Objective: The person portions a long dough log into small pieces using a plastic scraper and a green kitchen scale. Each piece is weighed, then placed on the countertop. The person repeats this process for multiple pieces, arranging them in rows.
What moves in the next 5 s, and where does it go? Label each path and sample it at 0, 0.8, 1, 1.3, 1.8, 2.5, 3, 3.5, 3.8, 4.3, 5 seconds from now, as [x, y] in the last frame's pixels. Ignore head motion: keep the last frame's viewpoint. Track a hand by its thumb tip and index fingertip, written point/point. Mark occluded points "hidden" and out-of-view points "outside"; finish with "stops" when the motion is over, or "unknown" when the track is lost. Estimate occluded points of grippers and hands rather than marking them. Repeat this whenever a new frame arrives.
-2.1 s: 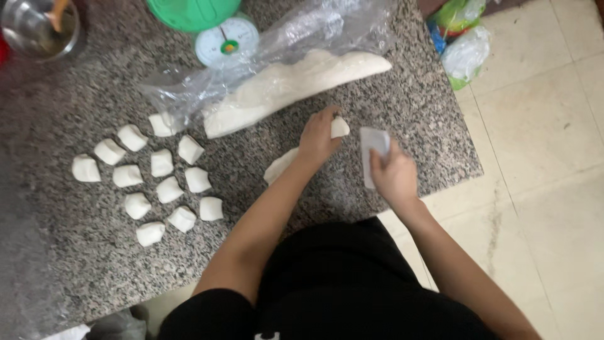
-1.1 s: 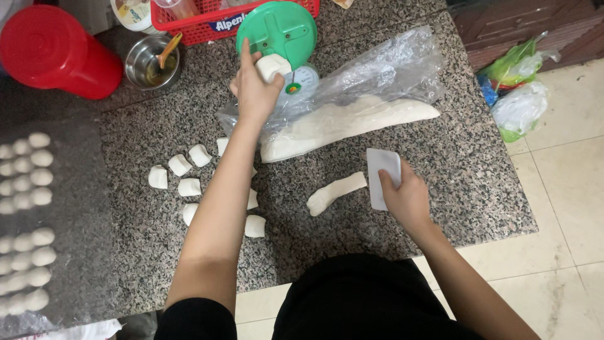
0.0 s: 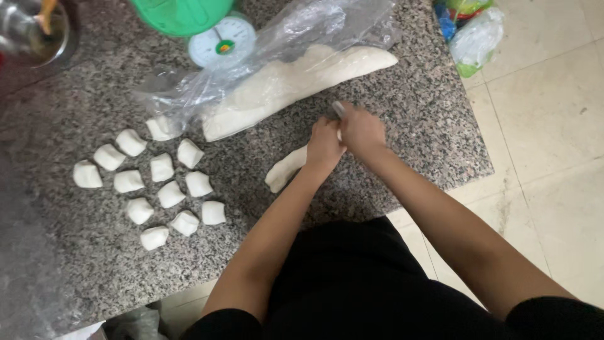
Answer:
white plastic dough scraper: [340, 110] [339, 119] [337, 119] [339, 118] [355, 130] [341, 131] [299, 139] [316, 137] [305, 145] [283, 133] [355, 141]
narrow dough strip: [287, 167] [287, 167] [287, 167] [287, 167] [287, 167] [287, 167] [287, 167] [276, 152] [292, 147] [286, 158] [281, 177]
small white dough piece: [340, 135] [190, 27] [188, 27] [194, 28] [334, 121] [252, 92] outside [88, 211] stops
left hand: [345, 141]/[340, 123] [203, 34]/outside [201, 34]/outside [206, 42]/outside [332, 134]/[338, 114] [275, 95]/[252, 92] outside [248, 175]/[239, 161] [297, 163]/[284, 140] [295, 165]/[288, 148] [205, 51]/[161, 10]
right hand: [345, 120]/[343, 111] [342, 132]/[344, 113] [341, 131]/[344, 111] [343, 130]/[345, 112] [358, 122]/[373, 111] [340, 125]/[356, 113] [292, 133]/[296, 116] [312, 129]/[318, 118] [302, 143]/[306, 132] [285, 140]/[287, 123] [354, 136]/[363, 121]

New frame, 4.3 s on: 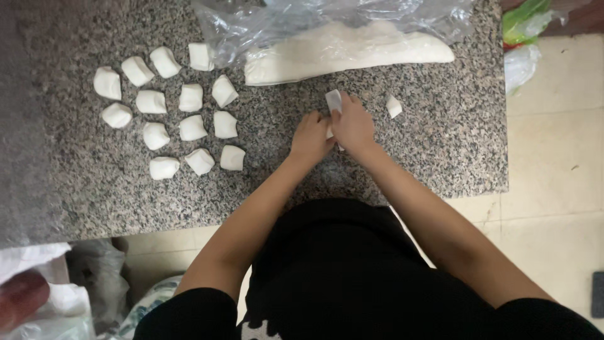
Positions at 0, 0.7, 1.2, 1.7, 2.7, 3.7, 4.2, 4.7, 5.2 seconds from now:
white plastic dough scraper: [334, 104] [416, 130] [431, 127] [426, 140] [373, 94] [375, 97] [379, 114] [375, 125] [403, 133]
narrow dough strip: [328, 131] [321, 144] [321, 144] [321, 144] [321, 144] [321, 144] [321, 144] [321, 144] [322, 128]
small white dough piece: hidden outside outside outside outside outside [203, 102] [125, 145] [136, 161]
tiny dough scrap: [394, 107] [394, 107] [394, 107] [375, 119] outside hidden hidden hidden hidden
left hand: [332, 140]/[331, 121] outside [380, 69]/[391, 48] [379, 127]/[382, 110] outside outside [213, 97]/[191, 94] [156, 150]/[129, 155] [326, 140]/[320, 121]
right hand: [335, 112]/[341, 95] [419, 124]/[430, 112] [433, 120]/[444, 111] [428, 133]/[434, 128] [374, 108]/[383, 92] [375, 110]/[384, 95] [379, 110]/[395, 99] [373, 119]/[383, 110] [404, 126]/[414, 119]

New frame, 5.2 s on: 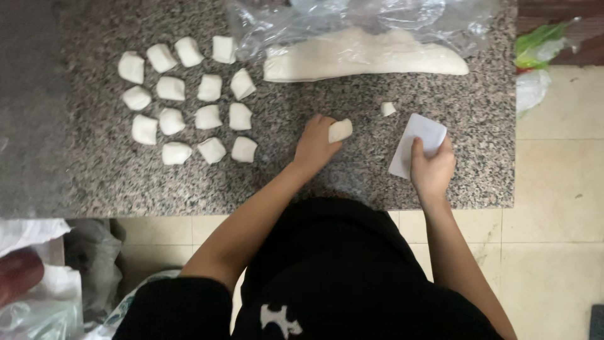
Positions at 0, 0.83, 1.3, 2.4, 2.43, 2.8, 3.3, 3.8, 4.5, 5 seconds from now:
white plastic dough scraper: [417, 145] [355, 121] [376, 136] [407, 141] [407, 141] [414, 139] [403, 133] [408, 116] [365, 117] [375, 126]
narrow dough strip: [339, 131] [349, 135] [350, 138] [338, 144] stops
small white dough piece: hidden hidden [365, 122] outside outside outside [377, 119] [390, 126] [73, 122] [141, 174]
left hand: [340, 144]/[337, 124] [350, 140]/[348, 129] [358, 148]/[348, 110] outside outside outside [374, 132]/[383, 116] [391, 139]/[397, 120] [87, 112]/[69, 118] [262, 143]/[249, 129]
right hand: [419, 139]/[429, 133] [358, 129]/[358, 120] [374, 139]/[384, 124] [407, 134]/[416, 123] [407, 134]/[416, 123] [414, 134]/[424, 126] [408, 127]/[420, 118] [408, 122]/[421, 106] [363, 111]/[375, 99] [375, 117]/[385, 108]

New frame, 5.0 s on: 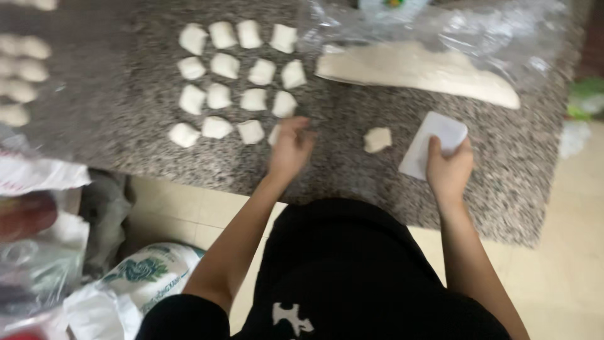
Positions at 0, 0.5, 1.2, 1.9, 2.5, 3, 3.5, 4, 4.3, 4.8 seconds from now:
white plastic dough scraper: [432, 144] [437, 158] [396, 121] [474, 164] [468, 160] [464, 168] [489, 184] [497, 178] [473, 160] [459, 164]
narrow dough strip: [377, 140] [405, 136] [385, 138] [382, 146] [379, 153] stops
small white dough piece: hidden hidden hidden [434, 118] outside outside [455, 98] [462, 136] outside outside
left hand: [311, 138]/[301, 121] [399, 149]/[403, 125] [390, 138]/[389, 129] [427, 133]/[442, 100] [412, 1]/outside outside [450, 119]/[456, 76] [463, 155]/[467, 126] outside outside
right hand: [435, 136]/[447, 129] [437, 152]/[450, 145] [396, 133]/[399, 121] [476, 160]/[487, 156] [471, 156]/[482, 148] [468, 162]/[475, 156] [494, 177]/[505, 176] [505, 170]/[514, 170] [477, 153]/[487, 151] [462, 158]/[470, 153]

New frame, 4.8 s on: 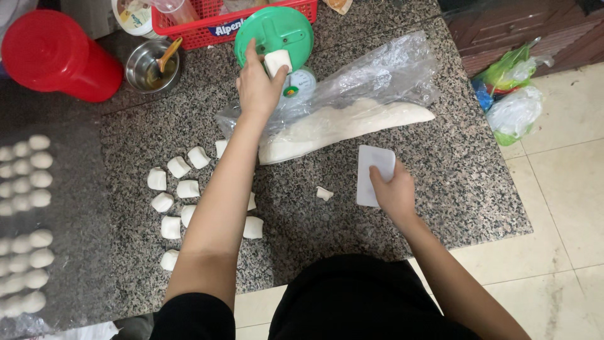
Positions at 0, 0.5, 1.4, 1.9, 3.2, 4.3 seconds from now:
white plastic dough scraper: [375, 174] [384, 180] [375, 183] [363, 179] [349, 184] [315, 178]
small white dough piece: [277, 62] [276, 62] [361, 184] [349, 186] [266, 69] [246, 158]
left hand: [285, 70]/[250, 39] [282, 57]/[251, 36] [363, 184]/[360, 179] [351, 189]/[346, 176] [263, 64]/[239, 44] [249, 151]/[233, 147]
right hand: [373, 169]/[379, 161] [381, 174]/[387, 167] [375, 184]/[376, 166] [361, 179]/[363, 169] [346, 179]/[353, 172] [313, 173]/[321, 166]

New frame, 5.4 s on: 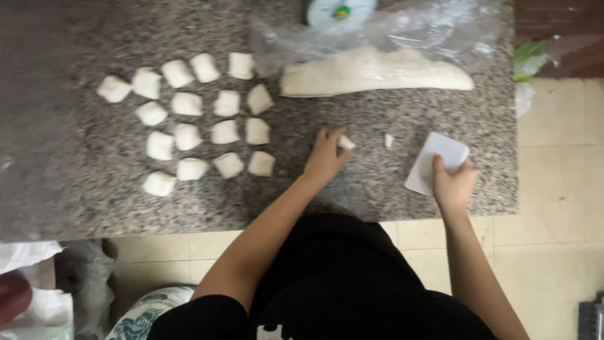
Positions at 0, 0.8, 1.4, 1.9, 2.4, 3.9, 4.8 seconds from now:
white plastic dough scraper: [436, 163] [431, 162] [399, 136] [358, 128] [368, 109] [332, 68] [288, 82]
narrow dough strip: [345, 143] [305, 116] hidden hidden hidden hidden hidden
clear plastic sheet: [377, 40] [377, 40] [377, 40] [377, 40] [359, 30] [363, 21] [363, 21]
left hand: [347, 151]/[343, 130] [318, 115]/[321, 110] [294, 80]/[263, 92] [288, 78]/[264, 74] [345, 74]/[331, 52] [267, 71]/[258, 53] [297, 90]/[286, 86]
right hand: [438, 156]/[445, 151] [437, 159]/[437, 153] [404, 144]/[398, 135] [388, 140]/[373, 127] [378, 111]/[399, 79] [343, 78]/[338, 59] [302, 84]/[287, 79]

